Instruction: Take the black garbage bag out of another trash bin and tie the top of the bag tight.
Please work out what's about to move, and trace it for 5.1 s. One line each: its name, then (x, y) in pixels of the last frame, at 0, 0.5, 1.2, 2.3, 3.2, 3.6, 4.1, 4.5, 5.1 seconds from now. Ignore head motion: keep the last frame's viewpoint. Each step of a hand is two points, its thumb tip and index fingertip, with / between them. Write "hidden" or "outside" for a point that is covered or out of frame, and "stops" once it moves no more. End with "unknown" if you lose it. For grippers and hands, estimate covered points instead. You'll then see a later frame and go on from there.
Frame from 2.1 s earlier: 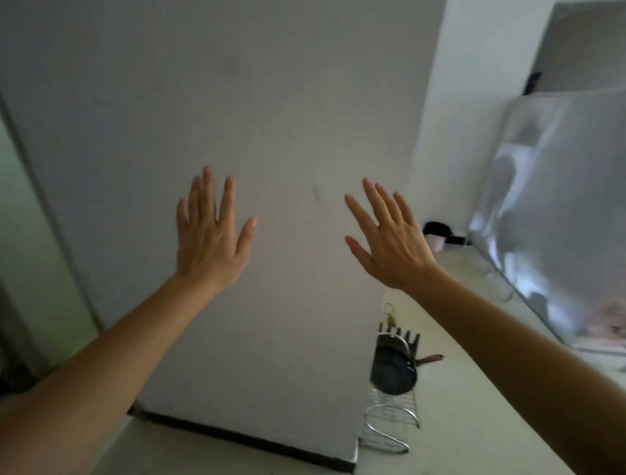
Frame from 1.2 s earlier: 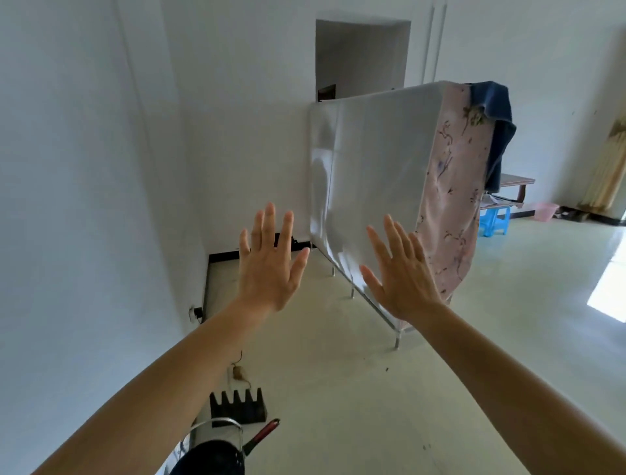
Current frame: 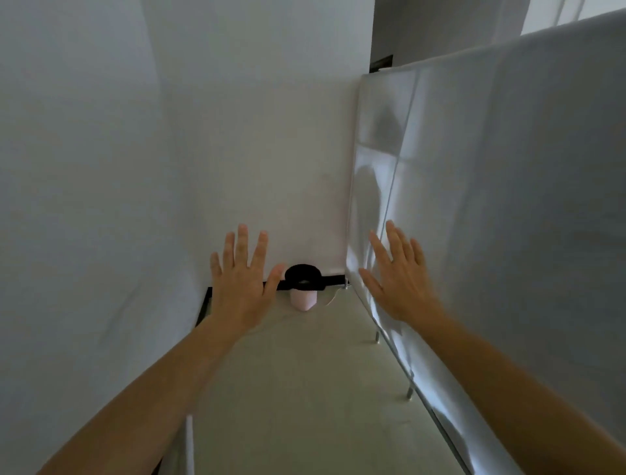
left hand: (278, 265)/(260, 234) (276, 189)/(266, 173) (291, 172)/(285, 161) (289, 248)/(283, 247) (280, 265)/(279, 267) (297, 256)/(298, 257) (295, 249)/(293, 247) (297, 261)/(292, 258) (288, 248)/(290, 253)
right hand: (363, 270)/(376, 236) (324, 196)/(333, 177) (318, 178)/(324, 166) (316, 249)/(322, 245) (319, 270)/(317, 274) (315, 273)/(318, 276) (317, 248)/(317, 252) (312, 264)/(324, 258) (312, 253)/(312, 254)

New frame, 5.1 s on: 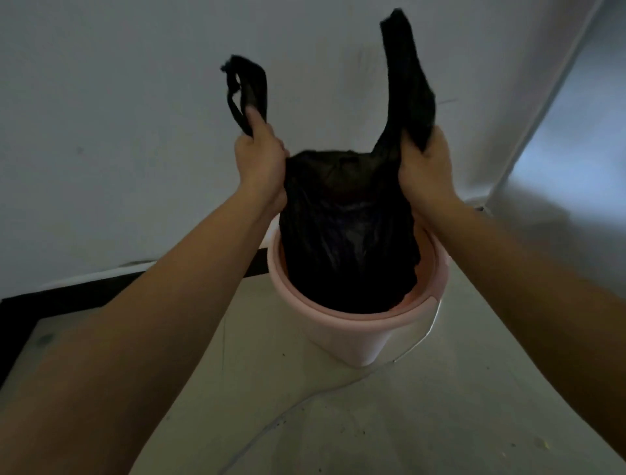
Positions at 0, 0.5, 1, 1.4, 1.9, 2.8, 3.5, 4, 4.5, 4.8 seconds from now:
black garbage bag: (347, 225) (179, 85) (203, 351) (208, 353) (219, 346) (217, 343) (206, 341) (206, 345) (208, 343) (211, 337)
left hand: (254, 107)/(272, 138) outside (155, 263)/(167, 258) (190, 272)/(196, 278) (218, 295)/(218, 298) (196, 286)/(212, 295) (187, 292)/(177, 283) (175, 285)/(160, 285) (184, 285)/(170, 293) (109, 296)/(113, 311)
right hand: (400, 128)/(398, 134) outside (209, 270)/(210, 291) (203, 313)/(210, 319) (238, 302)/(247, 305) (234, 271)/(232, 263) (209, 309)/(221, 282) (215, 311)/(214, 316) (213, 277)/(210, 285) (272, 273)/(268, 277)

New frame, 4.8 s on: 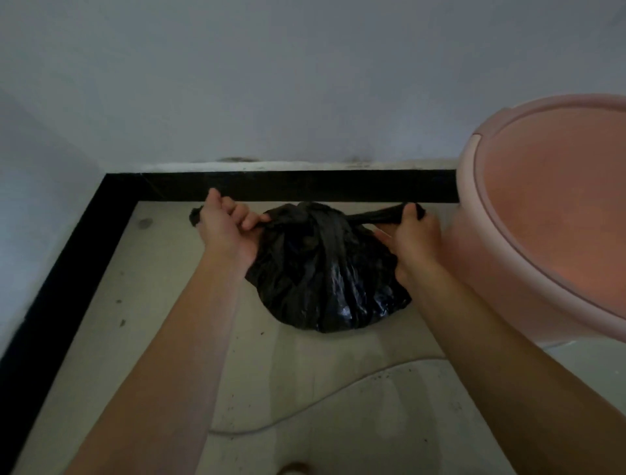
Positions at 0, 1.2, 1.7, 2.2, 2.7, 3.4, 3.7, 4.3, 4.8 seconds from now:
black garbage bag: (326, 268) (329, 240) (314, 265) (312, 265) (316, 272) (323, 272) (323, 277) (322, 280) (327, 282)
left hand: (218, 194)/(226, 214) (258, 159)/(282, 169) (239, 203)/(253, 204) (260, 211)/(264, 218) (259, 225)/(270, 223) (268, 209)/(281, 204) (284, 217)/(295, 213) (277, 203)/(284, 214) (308, 227)/(301, 238)
right hand: (409, 206)/(398, 209) (365, 159)/(346, 170) (349, 174)/(327, 174) (332, 193)/(338, 182) (327, 243)/(330, 240) (332, 225)/(333, 223) (329, 215)/(323, 216) (319, 242)/(321, 233) (321, 241)/(318, 241)

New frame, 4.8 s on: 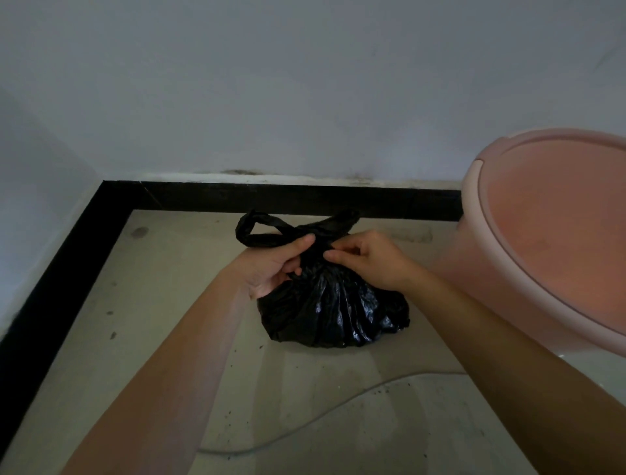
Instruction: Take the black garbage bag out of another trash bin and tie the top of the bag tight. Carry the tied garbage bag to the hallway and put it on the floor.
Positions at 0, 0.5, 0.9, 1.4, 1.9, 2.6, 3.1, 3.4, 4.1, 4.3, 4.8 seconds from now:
black garbage bag: (333, 296) (338, 293) (328, 287) (329, 282) (333, 298) (334, 296) (330, 304) (329, 306) (331, 305) (324, 306) (317, 214)
left hand: (315, 241)/(308, 252) (306, 215)/(326, 228) (286, 213)/(284, 240) (306, 256)/(280, 239) (289, 239)/(285, 232) (301, 235)/(308, 223) (306, 242)/(307, 231) (316, 244)/(310, 242) (299, 259)/(286, 257) (292, 258)/(292, 249) (252, 166)/(266, 163)
right hand: (327, 255)/(323, 255) (362, 191)/(352, 193) (377, 209)/(374, 221) (367, 221)/(376, 196) (331, 252)/(321, 255) (332, 257)/(330, 249) (328, 267)/(332, 254) (340, 237)/(333, 225) (373, 251)/(369, 251) (355, 256)/(364, 245) (373, 162)/(389, 134)

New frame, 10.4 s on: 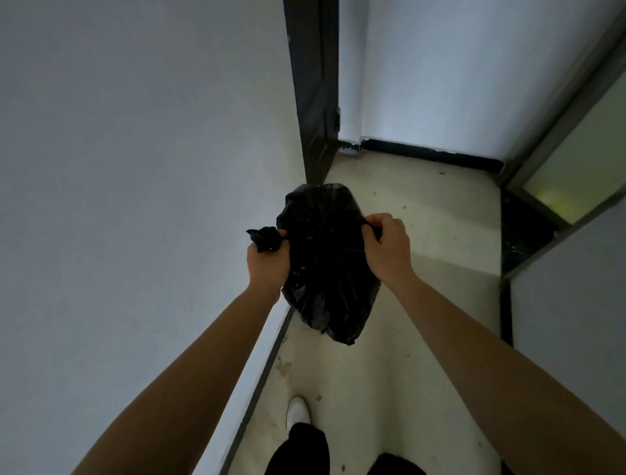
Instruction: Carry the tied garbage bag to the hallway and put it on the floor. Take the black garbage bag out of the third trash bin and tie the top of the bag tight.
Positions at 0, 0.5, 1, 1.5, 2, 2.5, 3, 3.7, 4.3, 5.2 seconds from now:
black garbage bag: (328, 260) (319, 295) (308, 341) (306, 322) hidden hidden hidden hidden hidden hidden
left hand: (284, 242)/(290, 232) (297, 293)/(301, 287) (289, 335)/(290, 336) (294, 288)/(294, 291) (368, 45)/(359, 36) unknown
right hand: (369, 224)/(367, 220) (344, 289)/(343, 286) (325, 333)/(323, 333) (336, 287)/(337, 289) (461, 58)/(470, 48) unknown

